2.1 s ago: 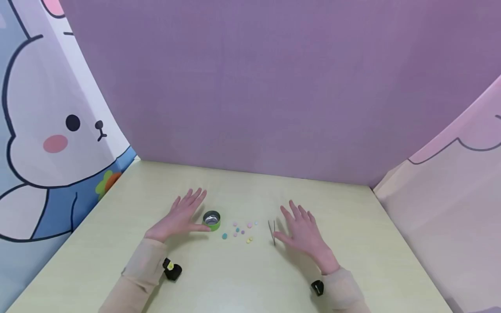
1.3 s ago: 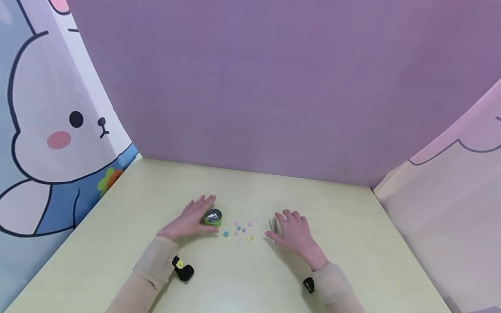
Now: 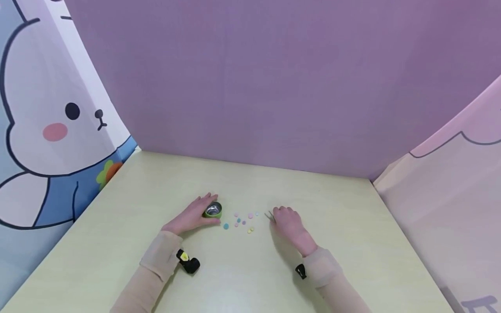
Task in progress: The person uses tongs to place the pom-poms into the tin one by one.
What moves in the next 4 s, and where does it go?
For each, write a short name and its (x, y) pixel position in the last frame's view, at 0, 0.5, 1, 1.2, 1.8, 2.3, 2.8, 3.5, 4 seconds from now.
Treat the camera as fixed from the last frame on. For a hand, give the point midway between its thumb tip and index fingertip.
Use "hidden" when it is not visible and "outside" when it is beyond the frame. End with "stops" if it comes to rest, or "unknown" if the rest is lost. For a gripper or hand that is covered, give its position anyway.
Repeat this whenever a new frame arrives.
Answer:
metal tweezers: (271, 217) (269, 217) (267, 216) (265, 215) (263, 214) (263, 214) (264, 214) (254, 207) (239, 202)
pale blue pom-pom: (257, 215) (257, 215) (257, 215) (257, 215) (256, 213) (257, 214) (258, 214) (248, 205) (233, 202)
right hand: (274, 220) (275, 220) (272, 221) (271, 220) (269, 218) (268, 218) (269, 218) (262, 210) (248, 205)

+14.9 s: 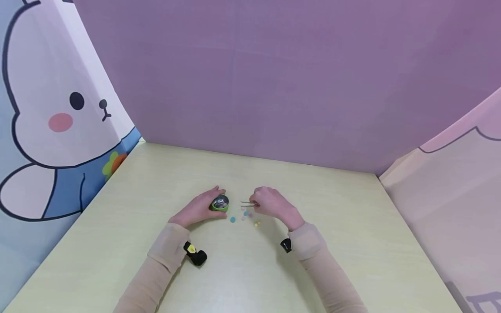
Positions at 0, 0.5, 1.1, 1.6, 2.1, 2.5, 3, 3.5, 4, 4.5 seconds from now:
metal tweezers: (250, 204) (251, 206) (250, 207) (250, 208) (249, 205) (248, 203) (244, 201) (240, 198) (234, 198) (231, 199)
small pink pom-pom: (243, 209) (243, 209) (243, 209) (243, 208) (241, 205) (240, 204) (236, 201) (233, 199) (226, 200) (223, 201)
right hand: (257, 208) (257, 210) (258, 210) (258, 209) (257, 206) (256, 205) (253, 203) (248, 200) (242, 200) (237, 200)

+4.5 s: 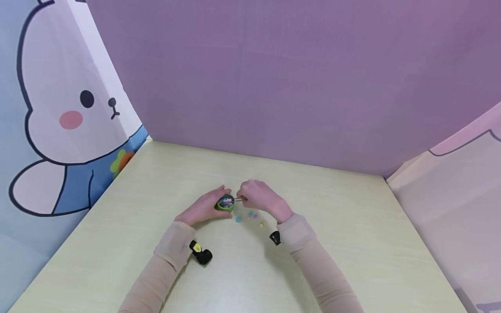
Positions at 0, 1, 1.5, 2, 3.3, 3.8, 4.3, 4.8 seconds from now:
metal tweezers: (237, 199) (237, 200) (241, 200) (246, 202) (264, 216) stops
right hand: (243, 200) (244, 202) (246, 203) (256, 205) (271, 220) stops

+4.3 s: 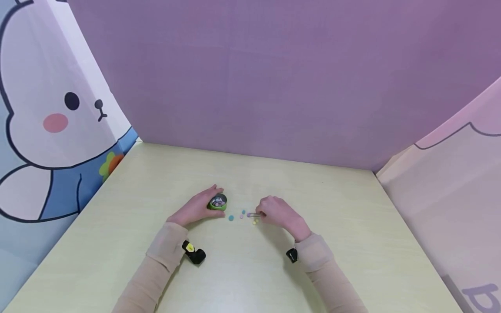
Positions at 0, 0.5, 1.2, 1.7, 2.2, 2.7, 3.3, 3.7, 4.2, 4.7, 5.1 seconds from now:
metal tweezers: (256, 215) (255, 212) (249, 208) (244, 205) (240, 202) (232, 201) (230, 200) (229, 200) (231, 200) (235, 201) (240, 203)
purple pom-pom: (249, 215) (248, 213) (242, 209) (237, 205) (233, 203) (225, 201) (221, 201) (221, 202) hidden hidden hidden
right hand: (263, 218) (263, 215) (258, 210) (253, 208) (248, 205) (241, 203) (237, 201) (236, 200) (238, 202) (243, 203) (248, 205)

